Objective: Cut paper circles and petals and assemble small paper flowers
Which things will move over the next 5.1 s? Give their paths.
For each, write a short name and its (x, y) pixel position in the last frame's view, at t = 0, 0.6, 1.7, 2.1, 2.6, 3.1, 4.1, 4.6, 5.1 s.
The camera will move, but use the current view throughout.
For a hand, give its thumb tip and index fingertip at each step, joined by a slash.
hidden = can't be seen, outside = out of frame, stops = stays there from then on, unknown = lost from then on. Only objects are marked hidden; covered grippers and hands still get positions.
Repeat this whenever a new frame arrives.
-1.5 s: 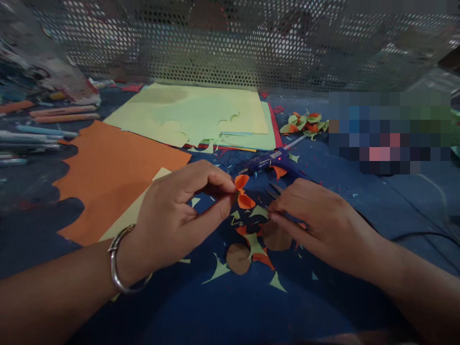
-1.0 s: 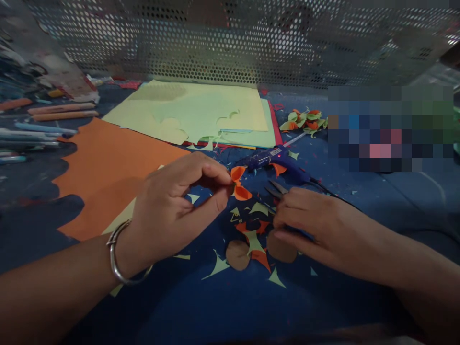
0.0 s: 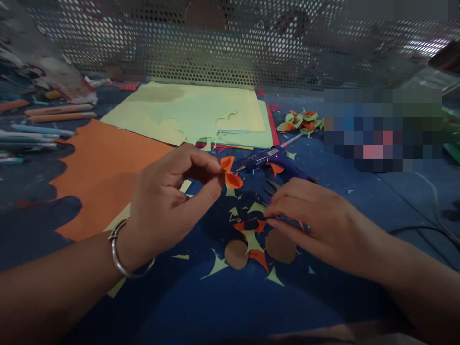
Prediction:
orange and green paper flower: (230, 172) (234, 176) (233, 180) (242, 192) (244, 198) (245, 199) (249, 195) (249, 198) (247, 203)
small curled green paper strip: (234, 214) (234, 214) (246, 196) (255, 195) (254, 199) (253, 202) (257, 198) (256, 202) (255, 205)
left hand: (220, 178)/(222, 174) (219, 181)/(224, 182) (219, 182)/(226, 186) (227, 192)/(238, 197) (223, 197)/(235, 202) (223, 201)/(234, 205) (231, 198)/(239, 206) (230, 201)/(239, 209) (230, 204)/(237, 213)
right hand: (274, 217)/(267, 223) (243, 218)/(241, 225) (256, 203)/(252, 205) (264, 201)/(258, 205) (267, 206)/(259, 210) (264, 206)/(255, 212) (258, 201)/(250, 200) (255, 208)/(257, 206) (256, 208)/(255, 210)

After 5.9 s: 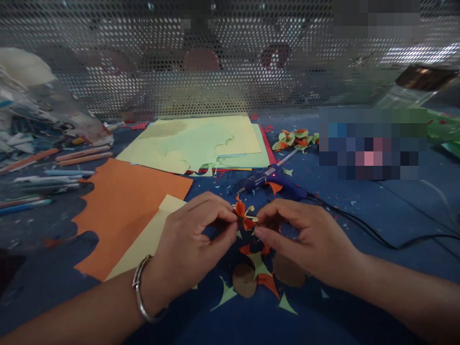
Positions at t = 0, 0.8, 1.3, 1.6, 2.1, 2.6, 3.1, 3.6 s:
orange and green paper flower: (244, 215) (278, 173) (293, 125) hidden hidden hidden hidden hidden
left hand: (230, 218)/(235, 224) (228, 213)/(231, 224) (231, 215)/(229, 227) (231, 214)/(228, 228) (231, 216)/(229, 230) (230, 216)/(230, 226) (157, 168)/(153, 163) (174, 210)/(165, 198)
right hand: (258, 229)/(256, 231) (297, 175)/(294, 180) (295, 118)/(298, 116) (282, 139)/(284, 145) (279, 140)/(280, 134) (276, 132)/(273, 132) (300, 207)/(296, 214) (301, 228)/(298, 234)

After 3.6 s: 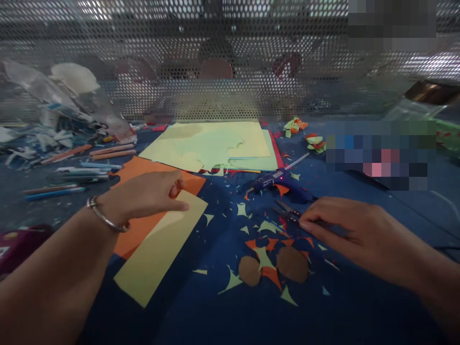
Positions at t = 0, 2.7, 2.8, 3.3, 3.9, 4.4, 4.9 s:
light green paper sheet with scalloped edge: (208, 149) hidden (224, 165) (251, 192) (248, 203) (246, 201) (243, 200)
larger brown cardboard circle template: (293, 265) (295, 250) (290, 244) (274, 251) (275, 249) (272, 245) (269, 235)
right hand: (306, 227)/(302, 233) (304, 247)/(304, 245) (301, 242)/(302, 239) (282, 244)/(277, 240) (284, 242)/(278, 231) (278, 262)/(272, 228) (277, 249)/(286, 227)

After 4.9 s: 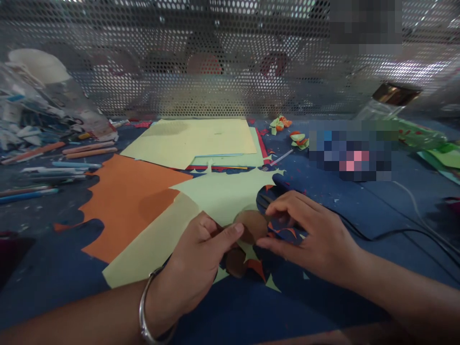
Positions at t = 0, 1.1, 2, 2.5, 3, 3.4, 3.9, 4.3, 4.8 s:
light green paper sheet with scalloped edge: (229, 195) (229, 194) (228, 195) (228, 201) (221, 185) (216, 184) (216, 184) (213, 182) (209, 184)
larger brown cardboard circle template: (251, 226) (254, 230) (250, 227) (252, 234) (236, 212) (229, 205) (230, 207) (230, 205) (233, 201)
dark thread snips: hidden hidden hidden hidden (282, 210) (278, 209) (278, 208) (282, 206) (268, 200)
left hand: (256, 221)/(239, 255) (244, 213)/(240, 223) (250, 230)/(241, 265) (256, 223)/(253, 253) (235, 204)/(231, 228) (233, 198)/(232, 206) (233, 199)/(236, 206) (230, 198)/(232, 194) (233, 195)/(234, 199)
right hand: (259, 239)/(267, 218) (255, 251)/(260, 217) (262, 228)/(268, 218) (261, 228)/(270, 233) (288, 208)/(289, 212) (286, 217)/(289, 220) (287, 215)/(288, 219) (287, 211)/(297, 217) (275, 203)/(273, 221)

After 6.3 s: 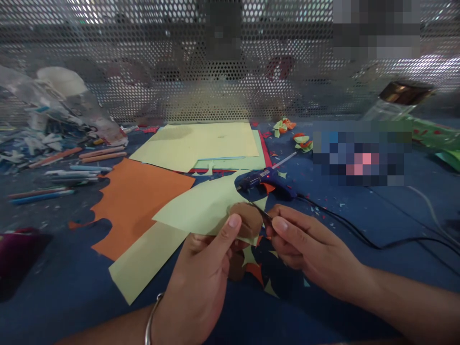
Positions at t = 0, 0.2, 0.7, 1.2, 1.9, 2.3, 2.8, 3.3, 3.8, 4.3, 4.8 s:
light green paper sheet with scalloped edge: (208, 203) (208, 200) (207, 201) (210, 202) (213, 204) (217, 203) (224, 210) (224, 204) (222, 201) (232, 202) (217, 197)
larger brown cardboard circle template: (245, 221) (244, 220) (242, 223) (243, 226) (244, 230) (241, 229) (251, 239) (237, 230) (236, 227) (243, 234) (231, 225)
dark thread snips: (266, 218) (264, 216) (263, 218) (263, 219) (264, 220) (269, 221) (279, 224) (268, 230) (263, 227) (266, 232) (265, 225)
left hand: (245, 213)/(246, 221) (247, 212)/(248, 221) (249, 216)/(252, 230) unknown
right hand: (271, 217)/(279, 238) (269, 214)/(280, 236) (267, 217)/(276, 236) (267, 220)/(279, 239) (268, 223)/(280, 240) (271, 225)/(282, 241) (261, 237)/(273, 235) (269, 239)/(276, 248) (266, 236)/(279, 250) (268, 237)/(280, 251) (270, 230)/(282, 249)

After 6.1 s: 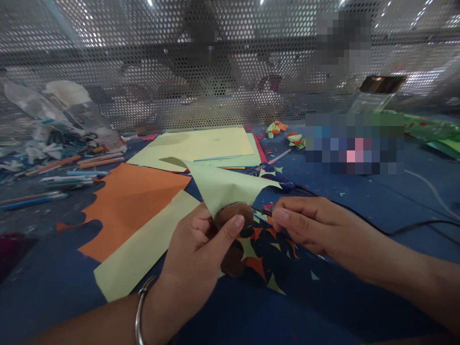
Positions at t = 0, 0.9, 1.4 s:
light green paper sheet with scalloped edge: (226, 186) (235, 192) (237, 181)
larger brown cardboard circle template: (234, 218) (246, 227) (241, 225)
left hand: (251, 215)/(244, 212) (260, 222)/(254, 225) (256, 221)/(249, 224)
right hand: (269, 212)/(296, 234) (265, 217)/(291, 239) (263, 215)/(277, 238)

